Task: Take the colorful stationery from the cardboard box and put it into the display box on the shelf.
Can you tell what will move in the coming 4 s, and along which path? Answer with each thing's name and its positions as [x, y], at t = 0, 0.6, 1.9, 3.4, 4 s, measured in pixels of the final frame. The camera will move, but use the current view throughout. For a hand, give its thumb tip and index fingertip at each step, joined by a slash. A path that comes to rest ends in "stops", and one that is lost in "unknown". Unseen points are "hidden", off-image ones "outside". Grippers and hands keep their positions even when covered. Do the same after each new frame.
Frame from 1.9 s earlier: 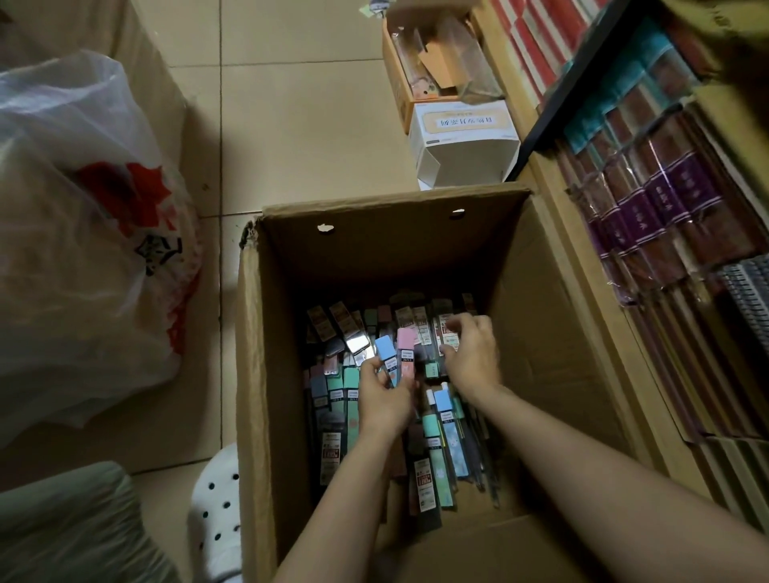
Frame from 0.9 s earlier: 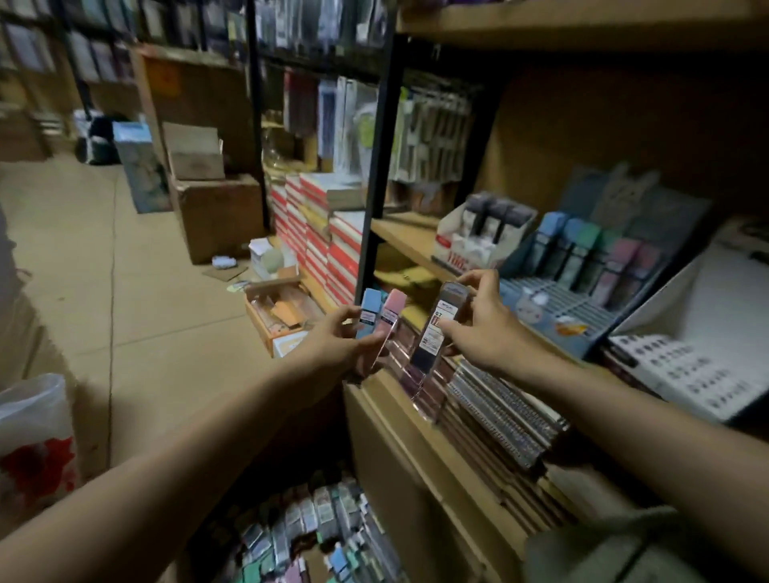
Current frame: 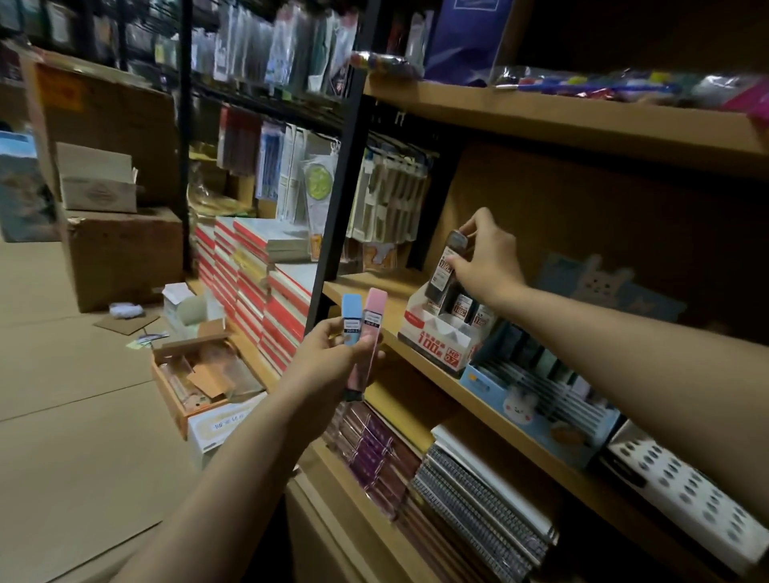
blue-capped lead case: [351, 331] [369, 337] [487, 416] [558, 326] [537, 336]
pink-capped lead case: [369, 337] [385, 347] [615, 368] [611, 392] [611, 392]
dark lead case with white label: [446, 270] [437, 295] [444, 297] stops
left hand: [372, 337]/[364, 317] [389, 346]/[378, 323] [496, 423]/[505, 404] [521, 422]/[516, 365] [512, 435]/[511, 371]
right hand: [451, 254]/[462, 235] [440, 280]/[444, 273] [619, 349]/[630, 336] [565, 300]/[580, 290] [543, 313]/[552, 304]

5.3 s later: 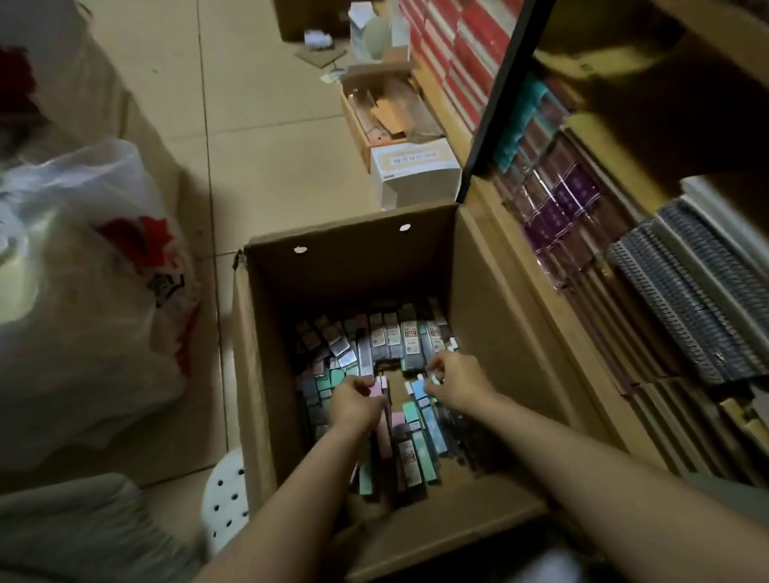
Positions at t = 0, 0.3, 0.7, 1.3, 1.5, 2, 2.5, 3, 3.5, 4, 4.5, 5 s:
pink-capped lead case: [380, 415] [372, 414] [375, 394] [382, 369] [364, 366] [361, 367] [357, 366] [341, 368] [354, 338] [490, 162] [759, 76] outside
blue-capped lead case: [429, 416] [429, 416] [428, 411] [401, 376] [383, 370] [379, 371] [370, 359] [353, 361] [369, 333] [520, 177] outside outside
dark lead case with white label: [411, 338] [411, 338] [411, 338] [411, 338] [411, 338] [412, 336] [388, 359] [373, 362] [391, 340] [554, 201] outside outside
dark lead case with white label: [393, 331] [393, 331] [393, 331] [393, 331] [393, 331] [393, 331] [393, 331] [393, 331] [427, 331] [582, 214] outside outside
left hand: [385, 398]/[375, 385] [373, 419]/[372, 403] [380, 385]/[376, 383] [405, 371]/[401, 362] [383, 363]/[382, 360] [380, 366]/[380, 365] [390, 362]/[374, 356] [373, 366]/[358, 360] [392, 344]/[375, 337] [546, 212]/[540, 199] outside outside
right hand: [425, 387]/[428, 369] [416, 421]/[418, 372] [423, 419]/[415, 366] [400, 364]/[392, 340] [411, 348]/[417, 300] [406, 354]/[416, 306] [390, 361]/[381, 327] [370, 341]/[388, 314] [420, 331]/[430, 294] [598, 208]/[651, 133] outside outside

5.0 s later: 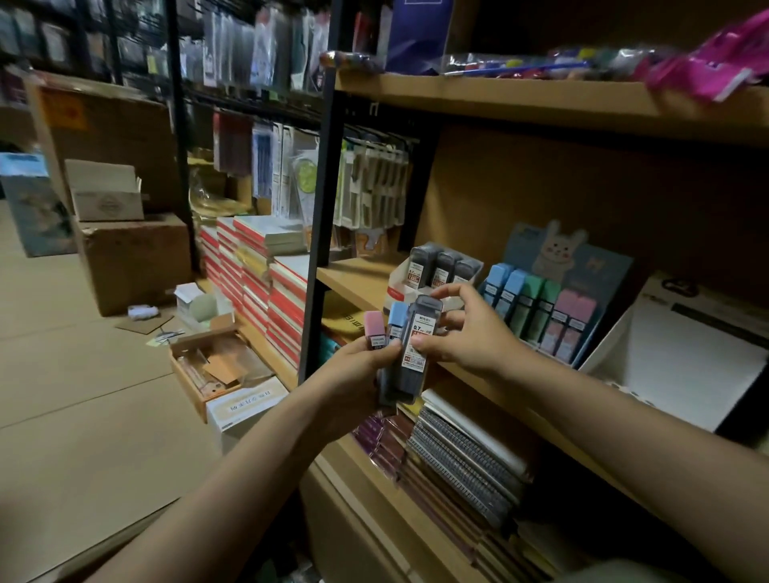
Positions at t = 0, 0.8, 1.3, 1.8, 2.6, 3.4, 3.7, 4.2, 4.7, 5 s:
pink-capped lead case: [376, 337] [317, 324] [327, 332] [370, 332] [355, 340] [394, 356] [419, 364] [426, 362] [427, 363] [435, 367]
blue-capped lead case: [395, 334] [335, 325] [345, 332] [390, 327] [377, 350] [437, 351] [542, 303] [500, 293] [488, 296] [485, 296]
dark lead case with white label: [404, 355] [350, 331] [360, 342] [403, 351] [437, 277] stops
dark lead case with white label: [417, 346] [417, 253] [412, 270] stops
left hand: [400, 344]/[412, 337] [345, 326]/[349, 329] [355, 335]/[358, 337] [394, 341]/[395, 331] [382, 343]/[383, 346] [423, 352]/[421, 348] [427, 359]/[430, 343] [433, 357]/[440, 342] [435, 369]/[434, 336] [445, 373]/[445, 345]
right hand: [413, 345]/[427, 300] [415, 253]/[424, 222] [414, 260]/[419, 248] [411, 329]/[417, 313] [438, 264]/[446, 253] [437, 334]/[442, 308] [536, 287]/[554, 262] [498, 284]/[512, 266] [484, 288]/[498, 271] [484, 288]/[495, 274]

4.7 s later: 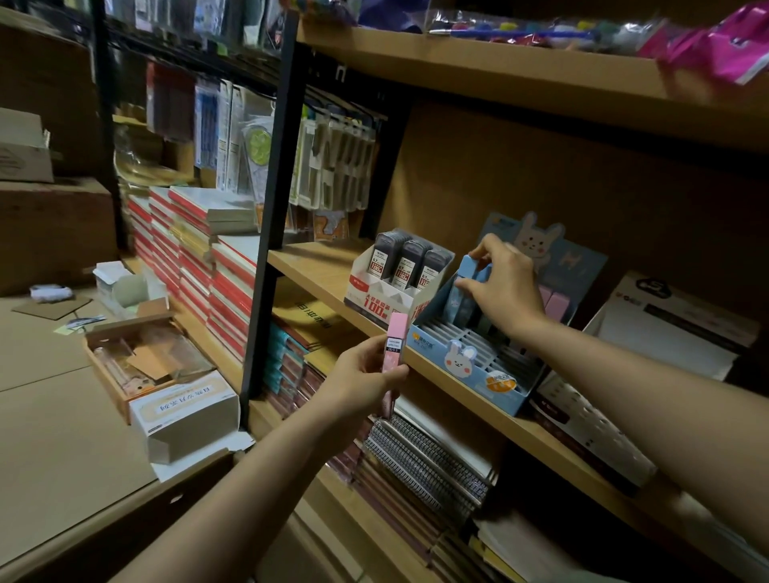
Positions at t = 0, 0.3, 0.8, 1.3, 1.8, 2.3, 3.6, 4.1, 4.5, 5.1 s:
pink-capped lead case: [393, 361] [402, 366] [469, 336] [543, 322] [538, 326] [555, 337] stops
left hand: [402, 369]/[402, 331] [413, 373]/[414, 342] [463, 373]/[455, 330] [489, 417]/[497, 362] [486, 423]/[496, 364] [469, 443]/[478, 391] outside outside outside outside
right hand: [456, 280]/[471, 262] [455, 280]/[467, 265] [481, 315]/[486, 294] [548, 302]/[556, 289] [539, 315]/[548, 299] [540, 296]/[545, 270] outside outside outside outside

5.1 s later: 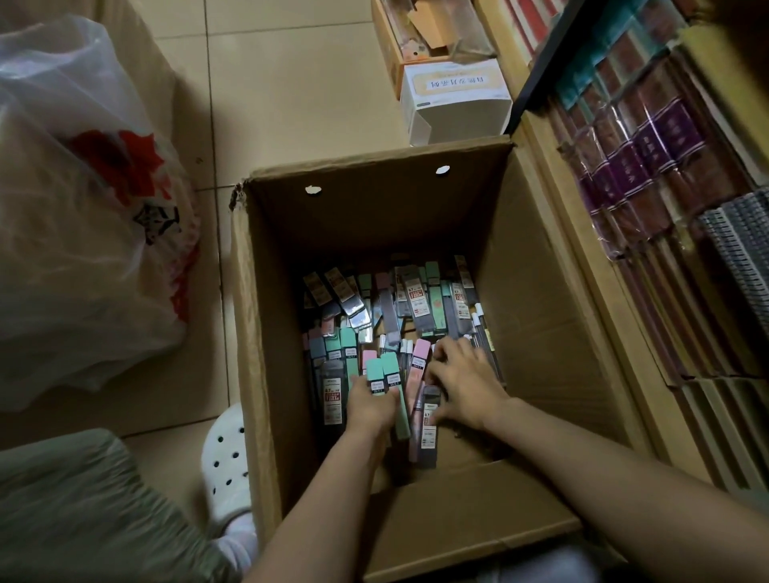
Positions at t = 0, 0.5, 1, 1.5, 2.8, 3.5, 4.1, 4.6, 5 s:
green-capped lead case: [376, 380] [398, 347] [641, 158] hidden hidden hidden outside hidden hidden
green-capped lead case: [395, 391] [419, 367] outside hidden hidden hidden hidden hidden hidden
dark lead case with white label: [429, 426] [455, 372] outside hidden hidden hidden hidden hidden hidden
left hand: [392, 388]/[388, 377] [417, 358]/[414, 351] [708, 160]/[752, 120] unknown
right hand: [422, 417]/[426, 374] [460, 352]/[461, 335] outside unknown

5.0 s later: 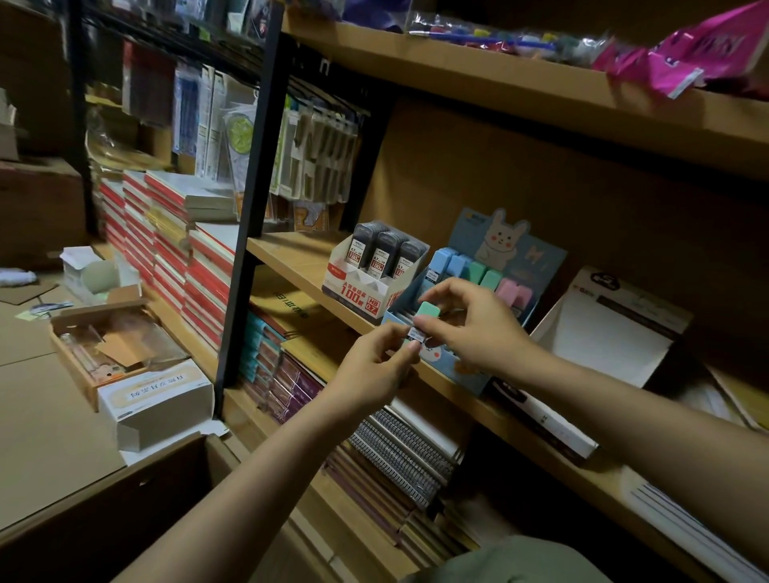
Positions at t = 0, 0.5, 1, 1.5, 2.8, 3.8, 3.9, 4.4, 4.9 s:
green-capped lead case: [419, 331] [482, 286] [463, 291] [460, 296] hidden hidden hidden hidden hidden
left hand: [417, 341]/[428, 341] [426, 372]/[433, 320] [422, 381]/[436, 326] [416, 389]/[429, 332] outside outside outside outside outside
right hand: [413, 319]/[418, 300] [483, 261]/[493, 246] [464, 272]/[475, 259] [458, 263]/[469, 233] outside outside outside outside outside

